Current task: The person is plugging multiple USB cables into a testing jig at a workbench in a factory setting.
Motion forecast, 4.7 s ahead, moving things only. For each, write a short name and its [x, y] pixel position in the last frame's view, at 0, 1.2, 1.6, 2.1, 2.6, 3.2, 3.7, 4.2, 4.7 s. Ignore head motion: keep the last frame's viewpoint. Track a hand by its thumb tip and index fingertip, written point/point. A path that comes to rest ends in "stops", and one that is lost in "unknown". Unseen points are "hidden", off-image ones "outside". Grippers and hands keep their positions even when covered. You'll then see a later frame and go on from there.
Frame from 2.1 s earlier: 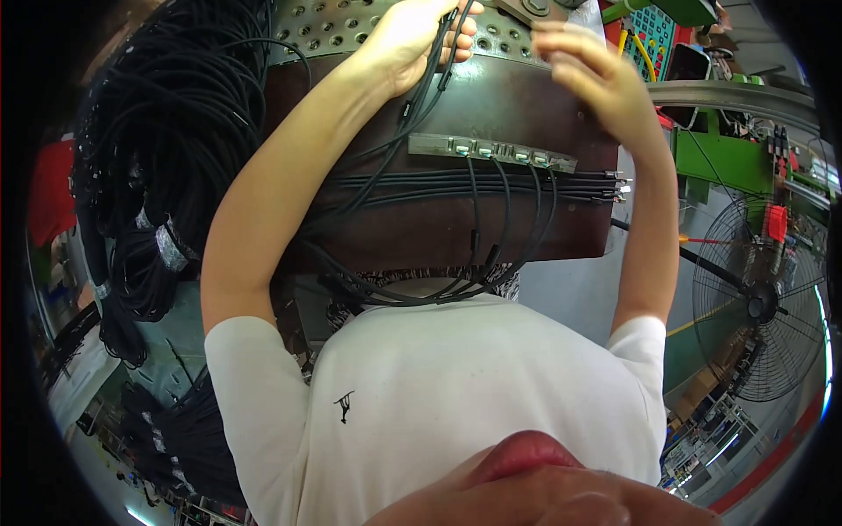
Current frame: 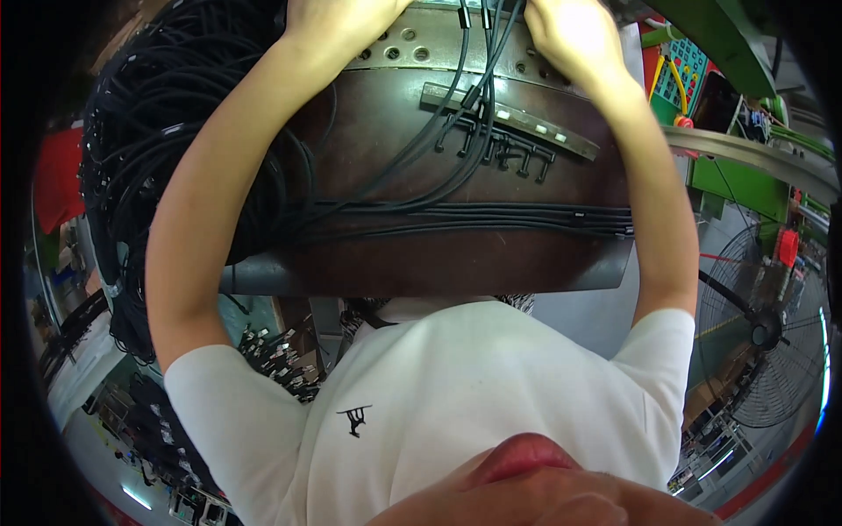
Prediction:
left hand: outside outside outside outside outside outside [379, 327]/[395, 301] [326, 261]/[326, 248] [326, 263]/[323, 246]
right hand: outside outside outside outside [680, 233]/[684, 217] [557, 273]/[563, 264] [557, 268]/[564, 260] [563, 254]/[570, 244] [564, 259]/[568, 252]

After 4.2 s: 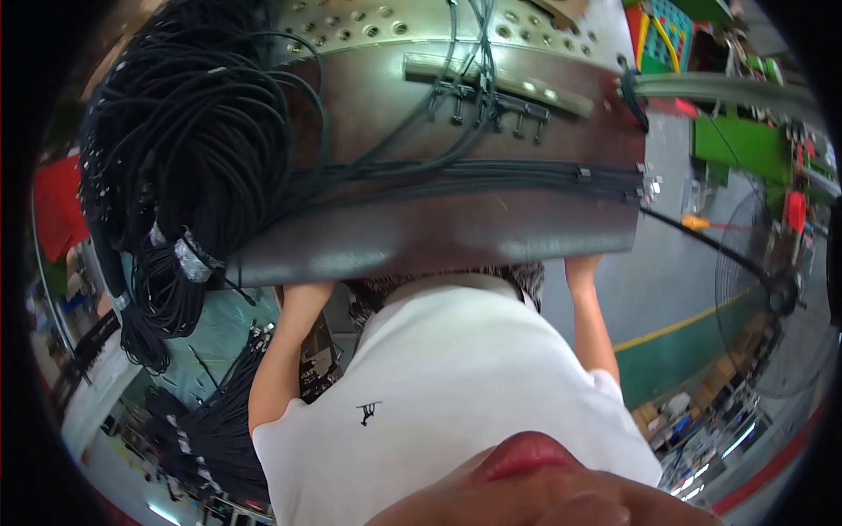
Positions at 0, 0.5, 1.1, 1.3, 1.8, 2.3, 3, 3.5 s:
left hand: [329, 253]/[328, 240] [329, 254]/[325, 237] [476, 193]/[487, 149] [457, 173]/[472, 150] [619, 184]/[593, 193] [521, 211]/[527, 221] [480, 200]/[501, 223] [491, 226]/[508, 245]
right hand: [569, 229]/[575, 218] [571, 233]/[574, 226] [562, 126]/[591, 96] [639, 155]/[656, 141] [593, 219]/[596, 206] [533, 179]/[503, 169] [548, 127]/[553, 109] [516, 151]/[519, 153]

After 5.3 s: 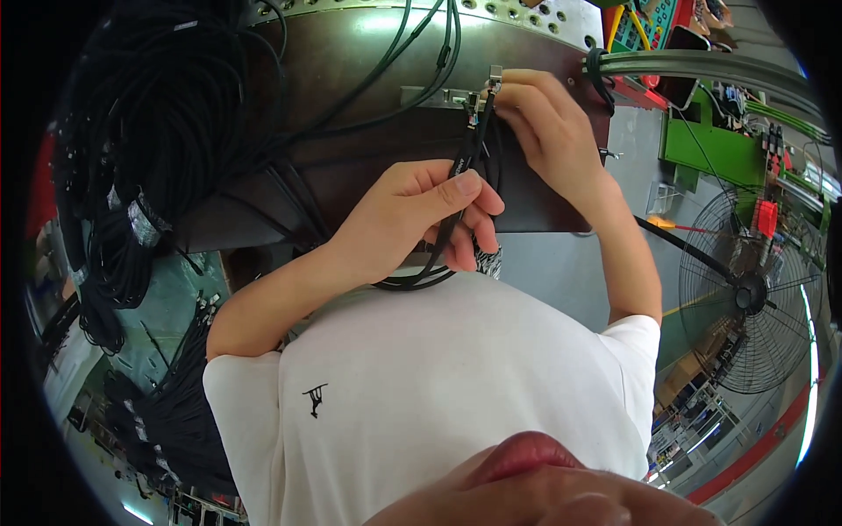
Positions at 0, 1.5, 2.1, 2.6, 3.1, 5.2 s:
left hand: [475, 173]/[491, 215] [435, 78]/[451, 56] outside [292, 19]/[272, 73] [143, 91]/[174, 97] outside
right hand: [501, 114]/[499, 100] [552, 131]/[548, 116] outside outside [498, 115]/[508, 86] outside

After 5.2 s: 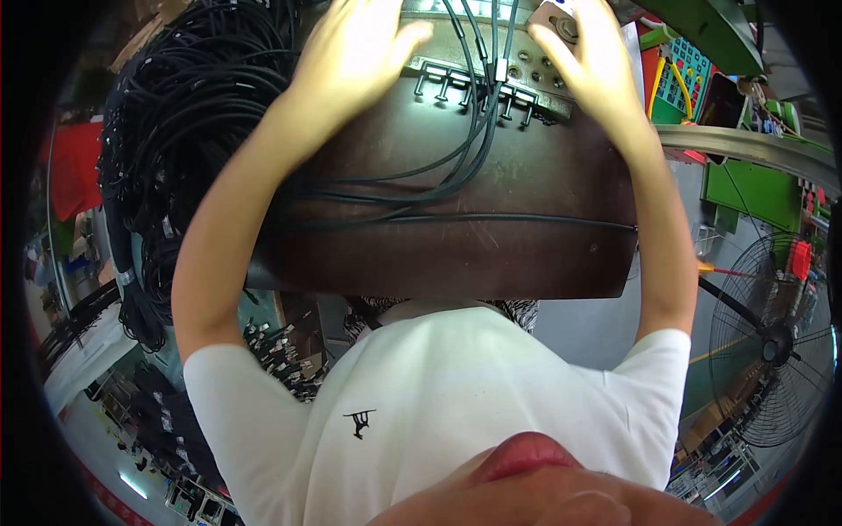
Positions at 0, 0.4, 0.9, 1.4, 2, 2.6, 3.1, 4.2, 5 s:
left hand: [421, 18]/outside [323, 276]/[322, 262] [327, 259]/[325, 247] [384, 331]/[385, 314] [464, 169]/[419, 98] [431, 104]/[435, 90] [191, 216]/[182, 197] [160, 155]/[143, 122] [185, 158]/[171, 104]
right hand: [546, 26]/outside [567, 275]/[579, 260] [572, 262]/[573, 253] [650, 246]/[657, 235] [506, 125]/[533, 97] [621, 167]/[629, 157] [361, 171]/[311, 149] [163, 180]/[144, 160] [178, 59]/[170, 51]

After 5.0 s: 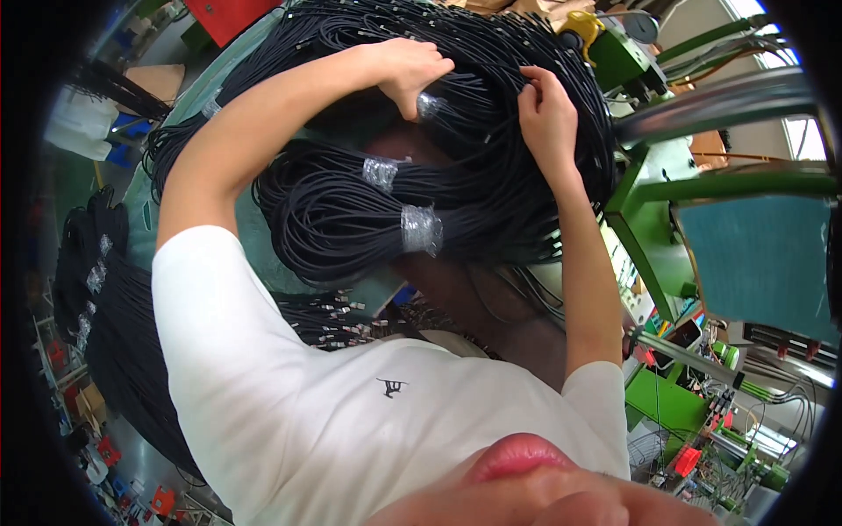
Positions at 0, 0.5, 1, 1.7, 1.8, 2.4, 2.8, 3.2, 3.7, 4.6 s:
left hand: [406, 113]/[441, 68] [347, 47]/[380, 7] unknown
right hand: [526, 87]/[525, 72] [542, 90]/[549, 69] [212, 130]/[208, 87] [405, 111]/[388, 88] [402, 158]/[381, 125] [433, 215]/[417, 165] [426, 189]/[421, 157] [376, 92]/[381, 50] [479, 16]/[487, 27] [439, 240]/[427, 210]

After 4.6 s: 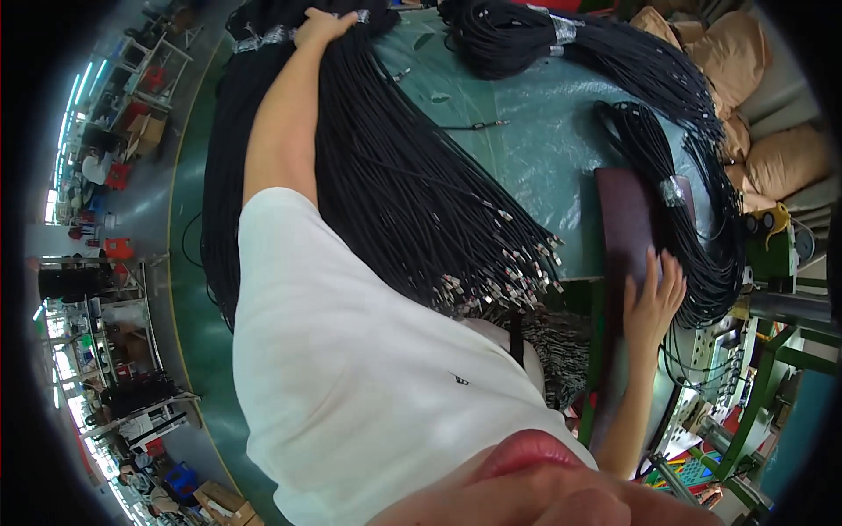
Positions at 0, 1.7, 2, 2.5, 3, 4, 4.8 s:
right hand: [638, 273]/[657, 246] [671, 471]/[704, 442] [634, 465]/[645, 464] [655, 427]/[664, 427] unknown

